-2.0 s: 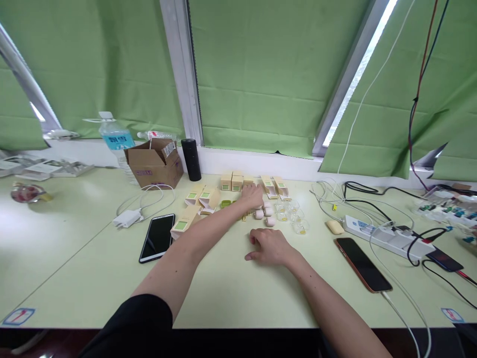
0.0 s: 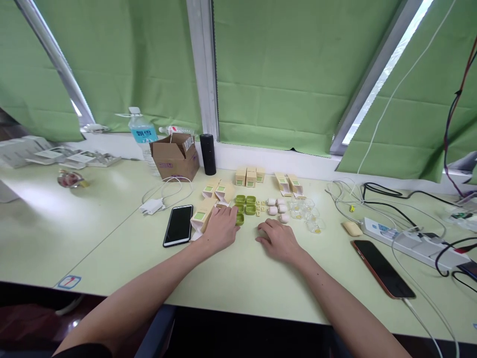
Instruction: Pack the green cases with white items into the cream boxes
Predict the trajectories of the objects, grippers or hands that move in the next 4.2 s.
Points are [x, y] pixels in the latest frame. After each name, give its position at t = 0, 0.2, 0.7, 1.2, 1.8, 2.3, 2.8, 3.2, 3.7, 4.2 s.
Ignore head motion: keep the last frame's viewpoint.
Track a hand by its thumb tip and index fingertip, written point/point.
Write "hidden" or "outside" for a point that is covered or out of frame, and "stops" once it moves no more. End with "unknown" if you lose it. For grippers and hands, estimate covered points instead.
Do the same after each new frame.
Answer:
green case: [240, 219] [240, 219] [242, 219] [243, 222] [243, 217] [247, 215] [247, 215] [253, 222] [256, 230] [256, 231]
left hand: [236, 226]/[237, 216] [234, 225]/[237, 216] [236, 224]/[241, 215] [238, 226]/[244, 215] [242, 224]/[244, 214] [249, 221]/[250, 208] [245, 217]/[250, 205] [251, 223]/[256, 215] [256, 230]/[260, 221] [258, 233]/[261, 225]
right hand: [260, 237]/[260, 231] [257, 235]/[255, 223] [255, 233]/[253, 219] [254, 230]/[254, 217] [266, 229]/[263, 224] [269, 230]/[265, 227] [271, 223]/[265, 220] [268, 226]/[265, 224] [264, 229]/[258, 230] [261, 230]/[257, 234]

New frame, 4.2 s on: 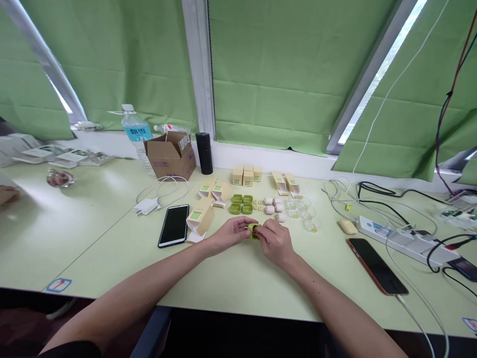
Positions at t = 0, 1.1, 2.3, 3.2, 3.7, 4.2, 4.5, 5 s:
green case: [253, 231] [255, 225] [257, 222] [252, 225] stops
left hand: [254, 233]/[258, 225] [253, 227]/[250, 221] [246, 226]/[247, 214] [249, 231]/[253, 218] stops
right hand: [258, 230]/[254, 234] [259, 232]/[257, 218] [261, 229]/[259, 217] [259, 229]/[251, 224] stops

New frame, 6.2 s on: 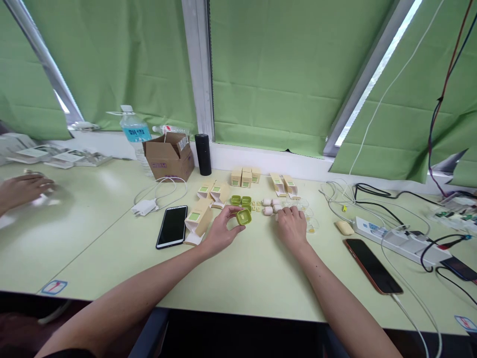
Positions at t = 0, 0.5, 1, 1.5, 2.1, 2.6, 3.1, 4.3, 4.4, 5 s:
green case: [244, 217] [244, 220] [246, 225] [247, 226] [249, 226] [245, 222] [246, 225] stops
white rounded item: hidden [261, 218] [255, 224] [255, 226] [256, 225] [252, 224] [250, 230] stops
left hand: [245, 225]/[241, 213] [245, 228]/[245, 216] [246, 233]/[248, 219] [249, 234]/[249, 219] [252, 236]/[251, 218] [249, 231]/[250, 213] [255, 227]/[255, 217] stops
right hand: [287, 223]/[280, 219] [260, 221]/[263, 216] [254, 227]/[255, 222] [254, 227]/[255, 224] [254, 226]/[253, 224] [248, 235]/[252, 219] [253, 233]/[250, 224] stops

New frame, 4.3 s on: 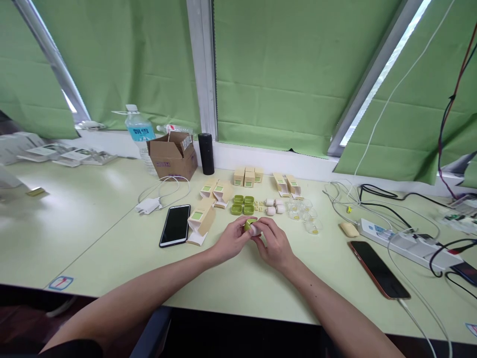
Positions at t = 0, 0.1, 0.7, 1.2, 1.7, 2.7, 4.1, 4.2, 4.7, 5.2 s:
green case: [250, 225] [250, 225] [250, 225] [250, 225] [250, 226] [245, 216] [252, 230] [253, 231] stops
white rounded item: [253, 230] [253, 230] [252, 228] [251, 227] [251, 227] [247, 217] hidden hidden hidden hidden
clear plastic cover: [312, 227] [312, 227] [312, 227] [312, 227] [312, 227] [312, 223] [253, 241] stops
left hand: [258, 229]/[260, 220] [257, 229]/[259, 221] [257, 231]/[259, 220] [257, 227]/[258, 222] [255, 228]/[258, 224] [243, 215]/[248, 208] [248, 237]/[259, 223] [248, 238]/[261, 225] stops
right hand: [256, 233]/[251, 224] [256, 233]/[251, 225] [257, 233]/[250, 224] [254, 231]/[251, 216] [254, 231]/[251, 218] [317, 226]/[314, 225] [254, 247]/[250, 229] stops

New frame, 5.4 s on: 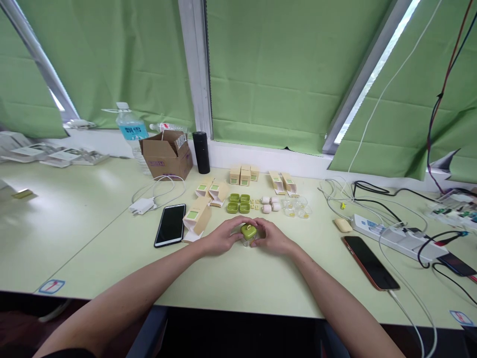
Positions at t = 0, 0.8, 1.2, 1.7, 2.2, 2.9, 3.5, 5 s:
clear plastic cover: [249, 241] [249, 233] [251, 232] [251, 231] [251, 231] [251, 230] [251, 230] hidden
cream box with green label: [277, 183] [277, 183] [277, 183] [277, 183] [277, 183] [276, 180] [276, 174] [255, 212]
left hand: [244, 235]/[257, 225] [241, 226]/[246, 214] [247, 231]/[250, 222] [244, 229]/[249, 225] [240, 227]/[245, 220] [239, 224]/[244, 221] [238, 213]/[239, 208] [248, 220]/[251, 209]
right hand: [250, 245]/[247, 229] [251, 237]/[253, 223] [251, 235]/[253, 220] [253, 232]/[254, 223] [254, 233]/[254, 223] [275, 193]/[271, 192] [276, 195]/[269, 184] [261, 223]/[256, 210]

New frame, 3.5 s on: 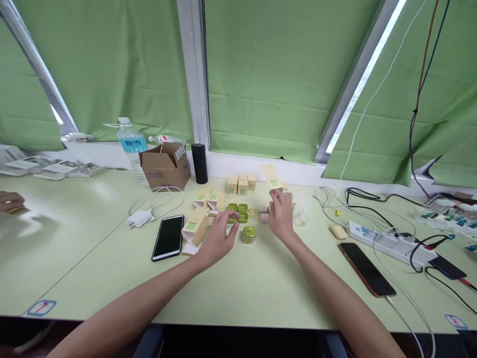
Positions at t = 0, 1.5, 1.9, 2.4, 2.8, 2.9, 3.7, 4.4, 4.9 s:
cream box with green label: [273, 183] [254, 222] stops
left hand: [236, 223]/[238, 218] [246, 229]/[250, 218] [250, 230]/[250, 219] [249, 236]/[252, 215] [255, 243]/[252, 211] [253, 240]/[252, 212] [250, 231]/[249, 219] stops
right hand: [273, 204]/[266, 193] [259, 232]/[255, 219] [258, 233]/[255, 219] [260, 229]/[258, 217] [261, 228]/[258, 216] [260, 229]/[258, 216] [258, 236]/[255, 219] stops

